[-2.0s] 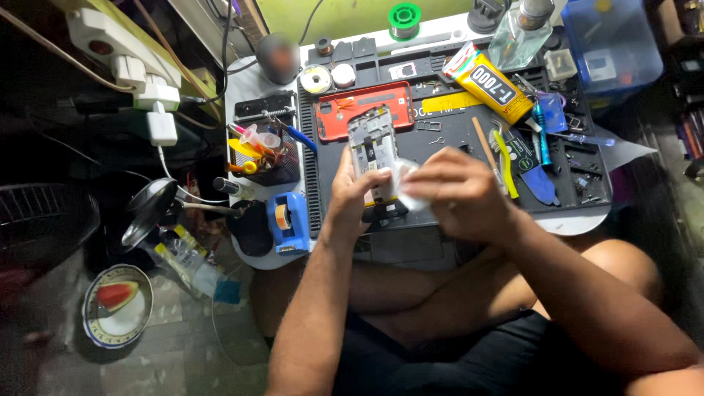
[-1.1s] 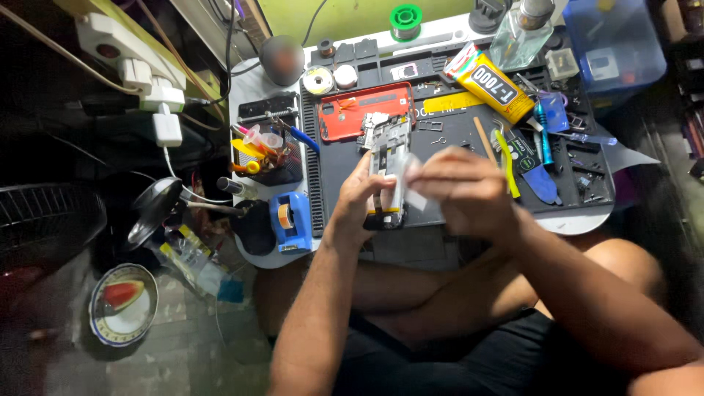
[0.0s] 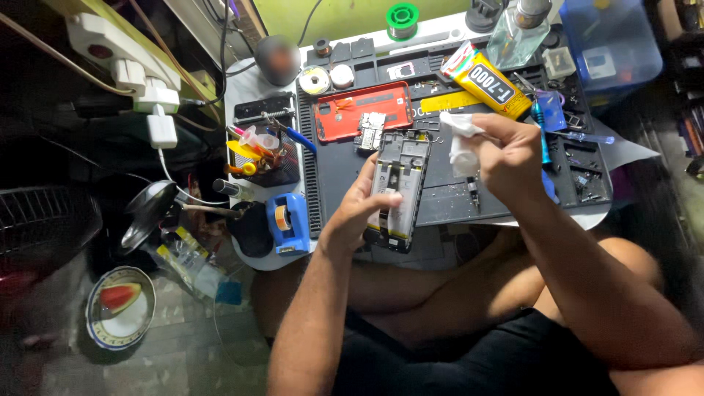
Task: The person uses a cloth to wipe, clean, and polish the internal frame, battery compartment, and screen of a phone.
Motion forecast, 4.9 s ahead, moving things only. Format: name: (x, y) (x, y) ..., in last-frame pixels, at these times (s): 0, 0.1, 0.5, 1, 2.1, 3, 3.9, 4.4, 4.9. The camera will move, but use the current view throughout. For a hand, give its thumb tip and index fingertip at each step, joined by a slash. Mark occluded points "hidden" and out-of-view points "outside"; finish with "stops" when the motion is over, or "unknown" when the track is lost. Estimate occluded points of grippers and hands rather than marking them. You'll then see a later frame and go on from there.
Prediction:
opened smartphone without back cover: (397, 189) (398, 189) (400, 195) (403, 203) (414, 168) (395, 186) (400, 196) (400, 193) (398, 201)
white wiping cloth: (461, 143) (454, 147) (448, 154) (440, 152) (448, 166) (396, 183) (396, 160) (384, 182) (396, 152)
left hand: (393, 196)/(392, 151) (377, 168)/(398, 143) (399, 180)/(412, 169) (408, 187)/(421, 174) (395, 146)/(401, 142) (365, 147)/(397, 146) (364, 152)/(396, 155) (368, 151)/(397, 162) (361, 164)/(380, 170)
right hand: (469, 137)/(460, 125) (461, 146)/(450, 133) (445, 143)/(437, 135) (451, 154)/(430, 159) (410, 186)/(406, 173) (405, 199)/(385, 187) (394, 202)/(386, 153) (378, 227)/(375, 174) (387, 195)/(387, 145)

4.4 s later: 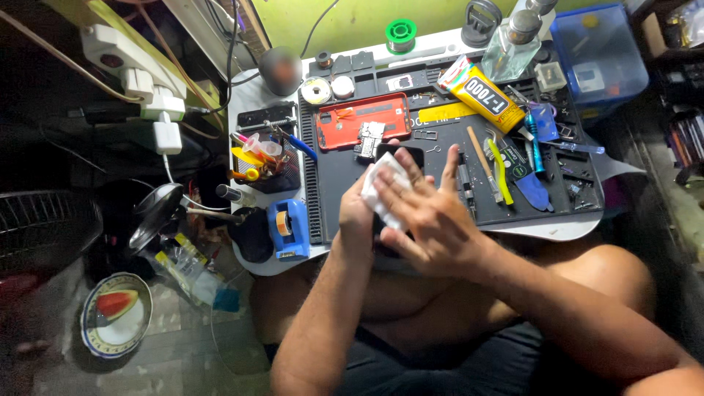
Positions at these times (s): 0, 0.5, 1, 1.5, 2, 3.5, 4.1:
white wiping cloth: (384, 190) (396, 163) (381, 200) (382, 191) (383, 182) (406, 164) (386, 205)
left hand: (368, 162)/(395, 173) (361, 174)/(379, 180) (372, 176)/(382, 170) (375, 172)/(389, 167) (365, 168)/(385, 169) (376, 156)/(398, 162) (374, 150)/(399, 156)
right hand: (378, 234)/(374, 184) (386, 203)/(387, 156) (377, 252)/(367, 195) (374, 235)/(367, 187) (375, 227)/(374, 179) (386, 193)/(401, 155) (364, 255)/(379, 197)

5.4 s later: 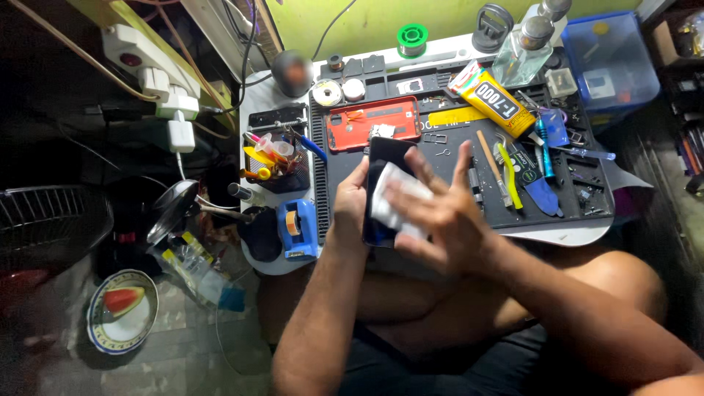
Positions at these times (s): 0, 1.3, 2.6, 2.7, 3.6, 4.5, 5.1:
white wiping cloth: (397, 200) (402, 214) (406, 199) (395, 209) (390, 216) (407, 215) (405, 178)
left hand: (367, 148)/(398, 161) (358, 144)/(401, 153) (368, 157)/(401, 153) (368, 158)/(402, 154) (360, 157)/(396, 151) (355, 152)/(394, 147) (379, 154)/(403, 158)
right hand: (393, 247)/(384, 199) (382, 249)/(384, 213) (402, 210)/(396, 205) (399, 222)/(386, 221) (395, 239)/(389, 232) (408, 230)/(404, 235) (398, 239)/(390, 197)

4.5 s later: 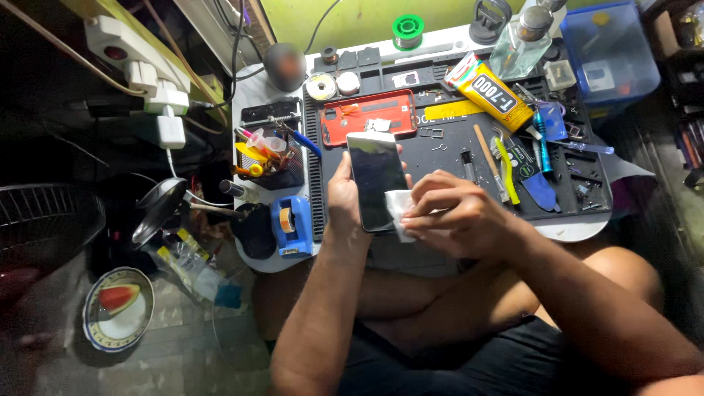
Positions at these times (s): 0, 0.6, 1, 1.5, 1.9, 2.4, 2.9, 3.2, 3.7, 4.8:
opened smartphone without back cover: (380, 181) (391, 191) (389, 190) (385, 191) (392, 201) (393, 199) (394, 199) (393, 203) (396, 200) (390, 188)
white wiping cloth: (401, 213) (400, 175) (387, 202) (390, 217) (410, 161) (413, 155) (415, 149) (407, 151) (417, 149) (399, 182)
left hand: (350, 148)/(389, 142) (374, 150)/(399, 154) (370, 147)/(414, 164) (360, 162)/(395, 160) (370, 149)/(406, 156) (378, 168)/(400, 172) (380, 150)/(405, 157) (394, 166)/(390, 146) (396, 155)/(414, 157) (368, 143)/(404, 146)
right hand: (403, 229)/(399, 233) (393, 238)/(384, 195) (381, 268)/(365, 211) (370, 291)/(365, 217) (388, 208)/(398, 158) (385, 203)/(409, 152) (376, 209)/(402, 147) (379, 215)/(386, 152) (388, 201)/(401, 146) (385, 239)/(384, 185)

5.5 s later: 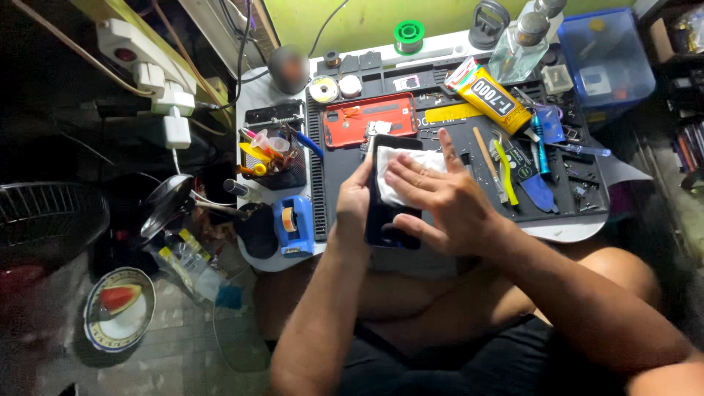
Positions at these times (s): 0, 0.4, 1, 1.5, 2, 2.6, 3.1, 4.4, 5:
opened smartphone without back cover: (394, 191) (395, 192) (389, 189) (396, 204) (382, 186) (382, 184) (399, 206) (380, 156) (390, 175)
white wiping cloth: (405, 176) (400, 176) (395, 199) (398, 179) (407, 193) (383, 219) (416, 151) (426, 219) (398, 186)
left hand: (379, 145)/(401, 150) (371, 148)/(396, 153) (368, 139)/(404, 151) (386, 153)/(409, 155) (362, 151)/(405, 147) (357, 150)/(404, 149) (386, 168)/(401, 160) (362, 140)/(363, 134) (330, 153)/(368, 128)
right hand: (392, 224)/(384, 180) (387, 234)/(382, 182) (396, 248)/(379, 213) (388, 227)/(376, 186) (382, 247)/(385, 197) (384, 279)/(364, 230) (390, 214)/(397, 148) (415, 190)/(423, 193) (415, 203)/(389, 194)

